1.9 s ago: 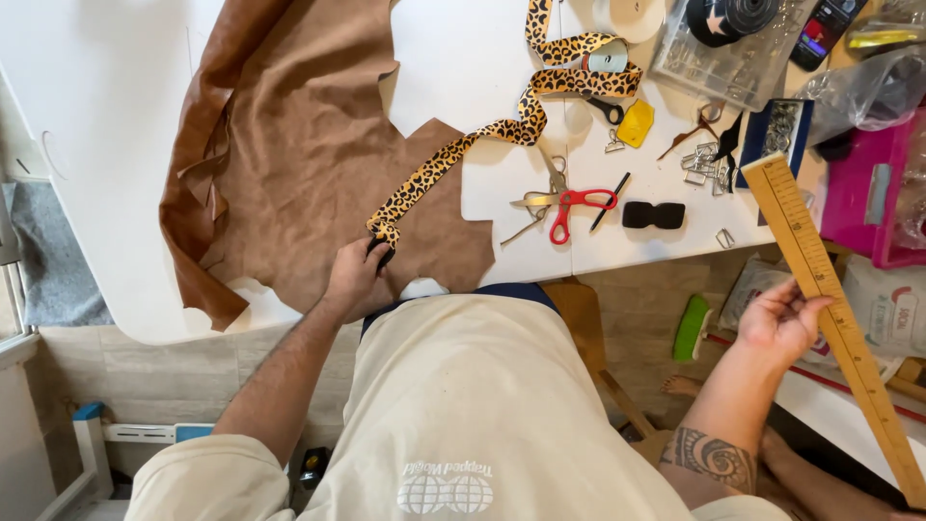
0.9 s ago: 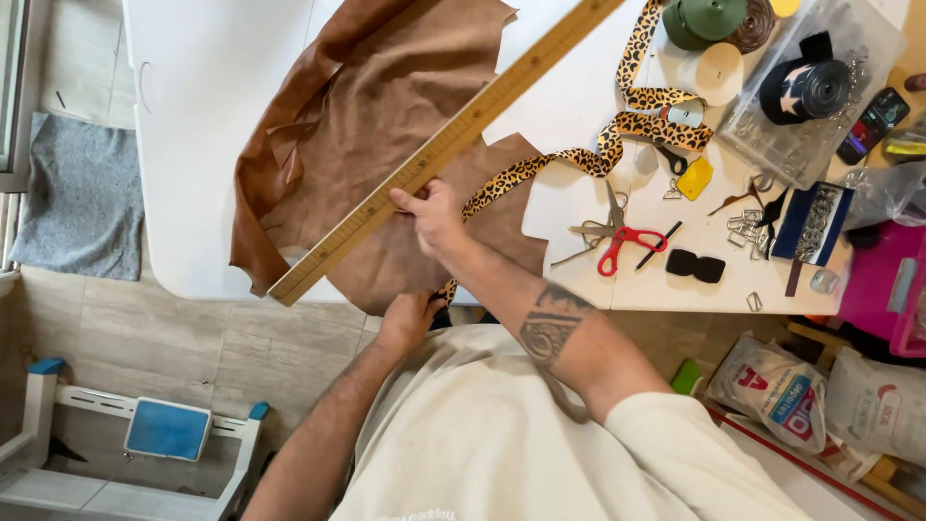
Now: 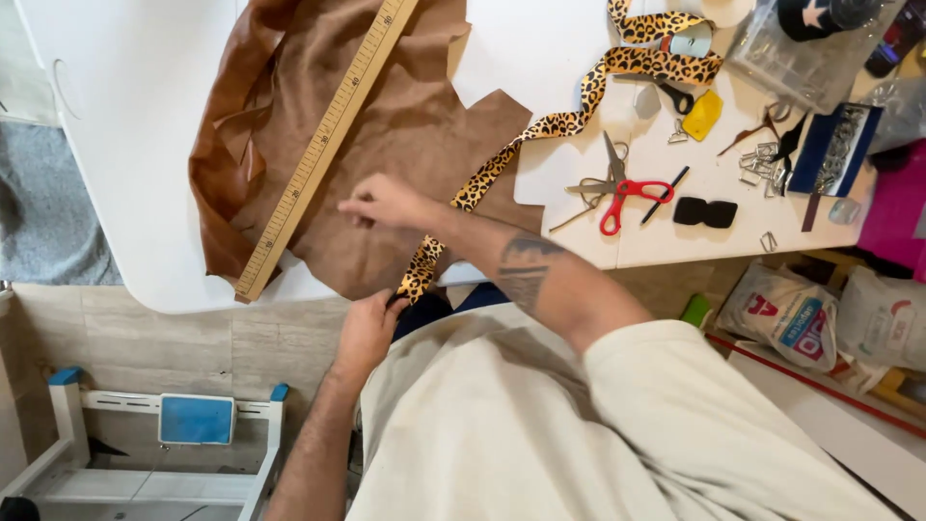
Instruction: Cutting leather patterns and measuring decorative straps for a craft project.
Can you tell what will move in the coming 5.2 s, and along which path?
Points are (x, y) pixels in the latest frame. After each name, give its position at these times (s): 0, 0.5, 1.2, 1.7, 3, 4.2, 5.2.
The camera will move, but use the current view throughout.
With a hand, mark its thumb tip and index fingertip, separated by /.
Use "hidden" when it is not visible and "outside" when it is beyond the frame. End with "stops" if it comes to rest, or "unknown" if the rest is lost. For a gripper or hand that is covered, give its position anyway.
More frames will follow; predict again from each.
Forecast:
leopard print ribbon: (514, 148) (557, 161) (559, 160) (558, 169) (586, 158) (609, 155) (619, 151)
black bow-shaped leather piece: (396, 304) (461, 257) (443, 207) (442, 207) (531, 216) (554, 246) (571, 247)
left hand: (410, 304)/(393, 313) (471, 258)/(461, 270) (456, 203)/(445, 209) (445, 201)/(446, 201) (533, 222)/(530, 189) (530, 206)/(527, 201) (574, 223)/(567, 220)
right hand: (346, 208)/(360, 218) (541, 231)/(545, 207) (555, 280)/(555, 267) (605, 311)/(608, 307) (586, 235)/(590, 221) (545, 252)/(548, 236) (563, 245)/(569, 246)

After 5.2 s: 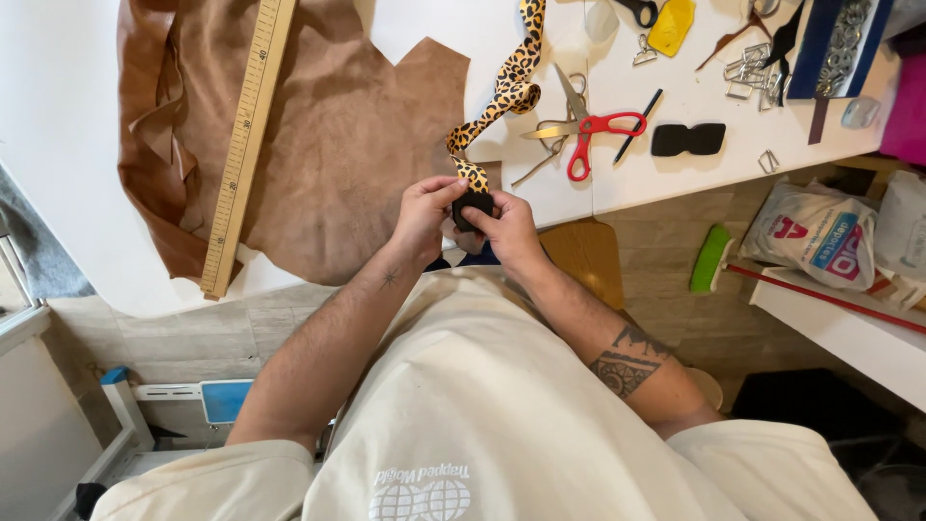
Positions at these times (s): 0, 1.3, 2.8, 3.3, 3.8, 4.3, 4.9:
leopard print ribbon: (509, 90) (509, 93) (506, 95) (505, 96) (512, 96) (498, 109) (510, 101)
black bow-shaped leather piece: (472, 210) (461, 214) (452, 214) (447, 210) (448, 208) (399, 198) (387, 201)
rectangular metal ring: (644, 55) (644, 55) (644, 55) (644, 55) (644, 55) (644, 55) (624, 85)
left hand: (470, 183)/(466, 181) (458, 207)/(446, 181) (440, 209)/(432, 188) (434, 202)/(426, 186) (433, 200)/(424, 186) (388, 190)/(383, 179) (400, 221)/(373, 188)
right hand: (459, 210)/(469, 210) (469, 204)/(471, 197) (463, 206)/(465, 201) (456, 204)/(457, 202) (449, 222)/(452, 225) (561, 160)/(567, 151) (630, 73)/(635, 74)

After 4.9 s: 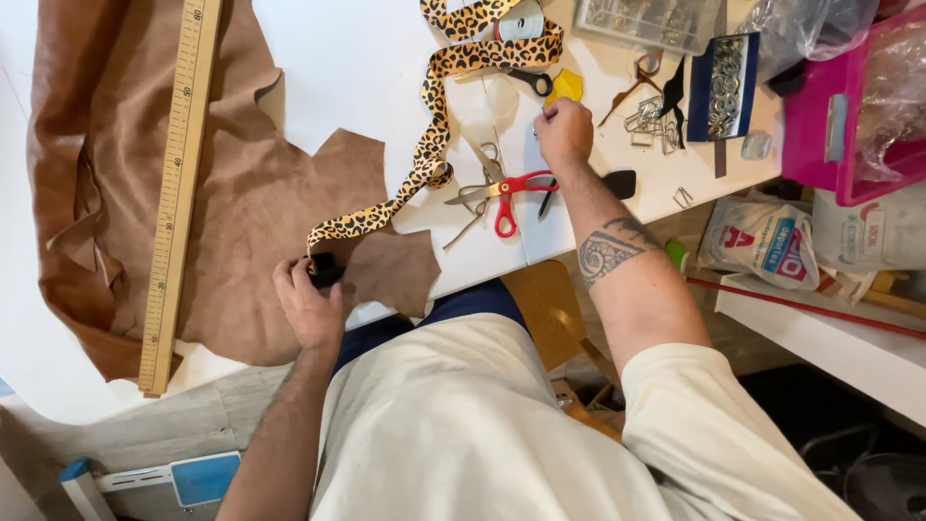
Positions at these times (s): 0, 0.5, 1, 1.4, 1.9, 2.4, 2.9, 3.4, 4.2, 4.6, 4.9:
black bow-shaped leather piece: (324, 269) (315, 292) (345, 298) (356, 308) (354, 290) (370, 286) (381, 293) (381, 287) (375, 275) stops
rectangular metal ring: (538, 130) (487, 211) (392, 318) (385, 320) (391, 288) (386, 294) (380, 295) (379, 291) (374, 278) stops
left hand: (341, 286)/(308, 260) (304, 287)/(296, 292) (329, 291)/(300, 277) (359, 311)/(362, 286) (350, 286)/(365, 287) (369, 286)/(375, 281) (378, 291)/(383, 295) (371, 294)/(379, 276) (378, 301)/(364, 272) (381, 290)/(372, 269) (380, 291)/(372, 269)
right hand: (541, 120)/(546, 119) (489, 199)/(493, 195) (387, 299)/(379, 291) (381, 303)/(378, 294) (401, 286)/(409, 278) (398, 285)/(399, 276) (392, 285)/(392, 276) (392, 282)/(391, 273) (392, 266)/(389, 258) (391, 272)/(384, 259) (391, 274)/(389, 259)

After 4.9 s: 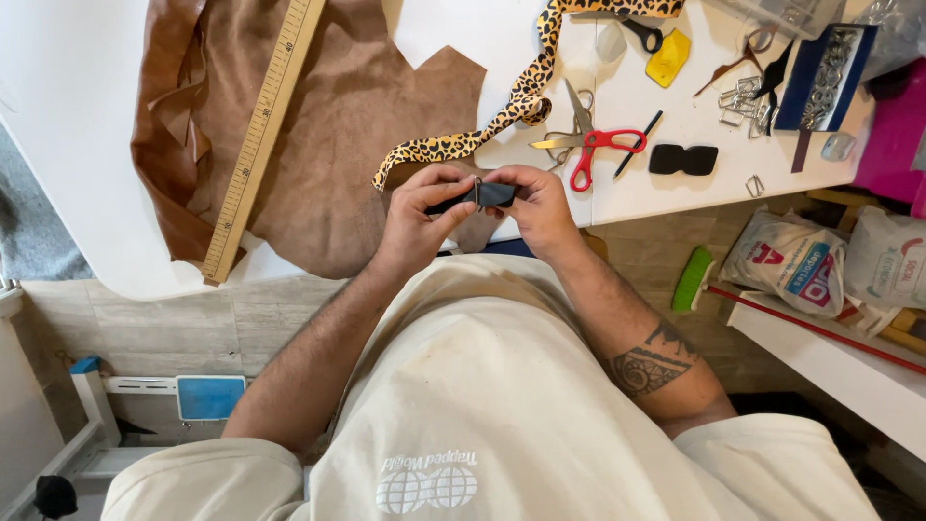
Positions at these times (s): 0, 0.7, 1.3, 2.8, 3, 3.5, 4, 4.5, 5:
leopard print ribbon: (524, 101) (524, 101) (524, 101) (524, 101) (524, 101) (524, 101) (531, 91) (443, 62) (411, 51)
black bow-shaped leather piece: (477, 195) (481, 202) (483, 208) (469, 220) (467, 218) (467, 228) (501, 215) (498, 219) (479, 217)
rectangular metal ring: (477, 194) (474, 199) (471, 208) (493, 213) hidden hidden hidden hidden hidden
left hand: (478, 207)/(478, 181) (470, 198)/(469, 191) (472, 205)/(471, 203) (467, 243)/(466, 196) (456, 235)/(458, 192) (451, 232)/(456, 202) (402, 163)/(395, 157) (295, 201)/(310, 212) (437, 178)/(438, 186)
right hand: (483, 198)/(485, 182) (479, 198)/(485, 187) (480, 199)/(479, 199) (471, 222)/(480, 213) (475, 222)/(480, 211) (474, 232)/(475, 217) (508, 219)/(507, 211) (504, 220)/(503, 213) (485, 222)/(485, 213)

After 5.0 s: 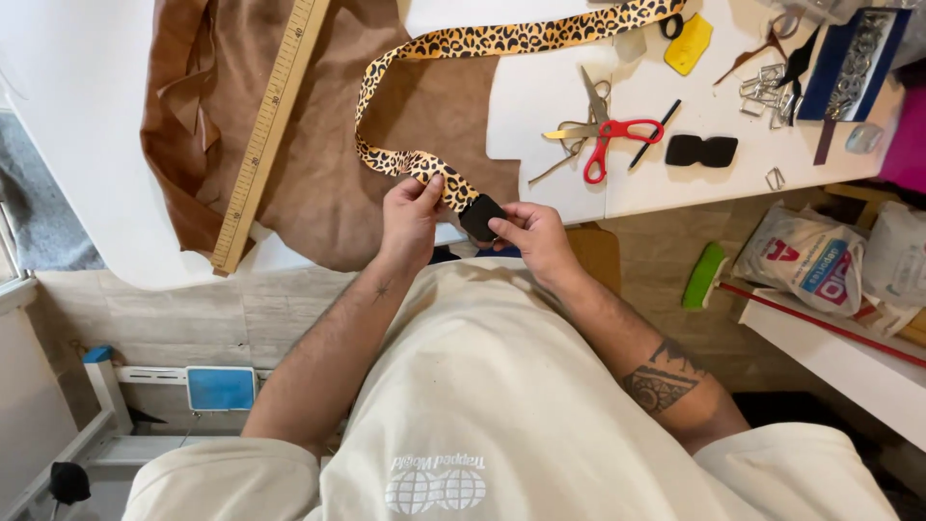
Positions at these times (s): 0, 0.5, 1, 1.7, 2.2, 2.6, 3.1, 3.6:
leopard print ribbon: (412, 49) (415, 45) (415, 48) (407, 51) (397, 49) (390, 53) (384, 54) (378, 59)
black bow-shaped leather piece: (482, 217) (481, 208) (482, 204) (476, 201) (470, 198) (462, 206) stops
left hand: (440, 177)/(441, 186) (458, 188)/(458, 189) (462, 187)/(463, 196) (470, 201)/(456, 204) (463, 205)/(445, 180) (451, 206)/(443, 195) (445, 206)/(441, 200) (454, 208)/(441, 188)
right hand: (488, 221)/(489, 212) (490, 215)/(490, 207) (489, 207)/(488, 204) (483, 199)/(484, 190) (482, 187)/(478, 185) (468, 195)/(468, 188) stops

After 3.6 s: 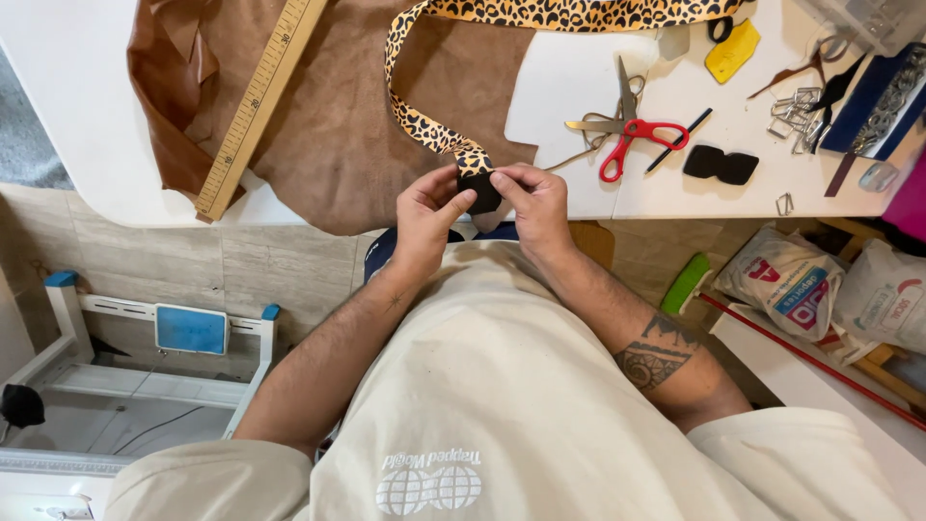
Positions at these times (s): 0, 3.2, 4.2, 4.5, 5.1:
leopard print ribbon: (420, 12) outside (467, 132) (477, 170) (494, 167)
black bow-shaped leather piece: (480, 191) outside (120, 220) (192, 208) (249, 127)
left hand: (477, 191)/(465, 168) outside (81, 200)/(102, 198) (169, 189)/(185, 196) (248, 126)/(244, 123)
right hand: (490, 177)/(492, 172) outside (413, 106)/(386, 57) (419, 157)/(396, 122) (476, 156)/(474, 140)

